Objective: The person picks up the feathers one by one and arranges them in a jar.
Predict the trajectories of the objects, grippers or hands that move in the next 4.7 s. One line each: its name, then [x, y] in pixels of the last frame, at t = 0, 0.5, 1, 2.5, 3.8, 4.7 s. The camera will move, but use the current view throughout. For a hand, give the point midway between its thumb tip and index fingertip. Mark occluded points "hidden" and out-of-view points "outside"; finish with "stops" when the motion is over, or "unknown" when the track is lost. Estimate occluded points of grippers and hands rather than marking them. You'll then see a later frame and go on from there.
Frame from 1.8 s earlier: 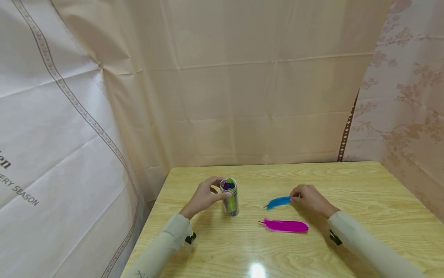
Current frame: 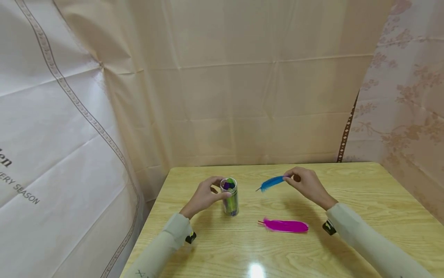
blue feather: [272, 182] [267, 177] [261, 172] [236, 180] hidden [230, 187]
right hand: [284, 179] [279, 174] [274, 170] [247, 173] [228, 186] [241, 178]

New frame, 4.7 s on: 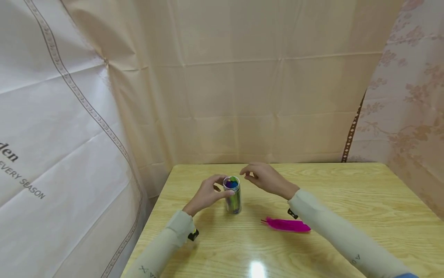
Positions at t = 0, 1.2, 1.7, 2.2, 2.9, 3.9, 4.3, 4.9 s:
right hand: [244, 177] [288, 209] [296, 219] [298, 225] [299, 227] [300, 218] [301, 215] [300, 223]

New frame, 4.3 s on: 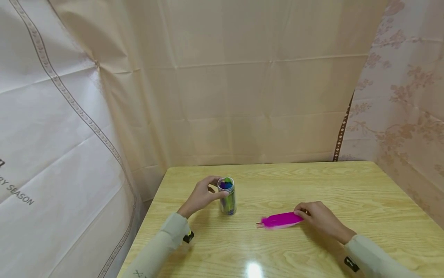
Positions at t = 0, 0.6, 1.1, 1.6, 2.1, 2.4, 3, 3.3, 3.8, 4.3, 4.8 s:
magenta feather: [282, 219] [281, 221] [279, 217] [280, 213] [281, 208] [280, 203] [276, 193] [272, 187] [266, 179] [256, 172] [246, 170]
right hand: [294, 213] [293, 222] [292, 213] [293, 209] [294, 206] [294, 202] [291, 192] [288, 186] [282, 177] [273, 172] [263, 169]

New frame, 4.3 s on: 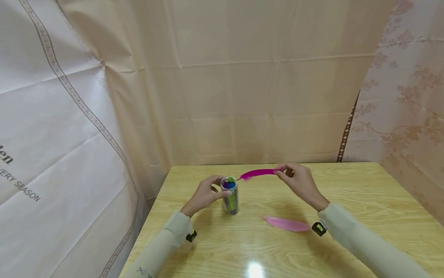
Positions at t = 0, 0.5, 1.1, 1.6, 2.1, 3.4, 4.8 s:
magenta feather: [259, 172] [250, 170] [242, 170] [238, 172] [230, 179] [227, 190] [229, 193]
right hand: [276, 172] [266, 169] [256, 168] [248, 169] [235, 176] [227, 184] [245, 180]

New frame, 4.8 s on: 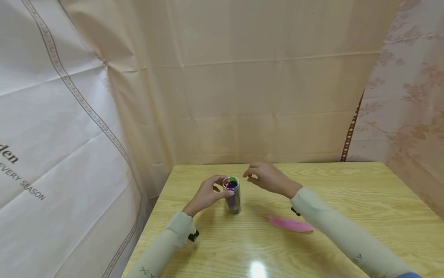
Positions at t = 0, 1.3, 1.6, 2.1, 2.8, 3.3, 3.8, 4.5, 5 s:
light pink feather: [290, 224] [290, 224] [290, 224] [290, 224] [291, 225] [290, 226] [289, 228] [289, 223] [286, 214]
right hand: [247, 179] [286, 199] [293, 203] [299, 210] [304, 225] [305, 227] [305, 226] [303, 214] [304, 207]

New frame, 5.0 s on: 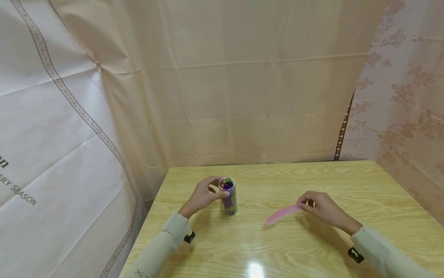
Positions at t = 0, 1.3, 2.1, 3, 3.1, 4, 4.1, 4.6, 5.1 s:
light pink feather: [281, 213] [274, 195] [265, 185] [256, 174] [255, 173] [242, 167] [241, 167] [237, 172] [230, 178]
right hand: [298, 206] [292, 189] [283, 179] [275, 168] [273, 167] [259, 162] [258, 162] [252, 166] [242, 172]

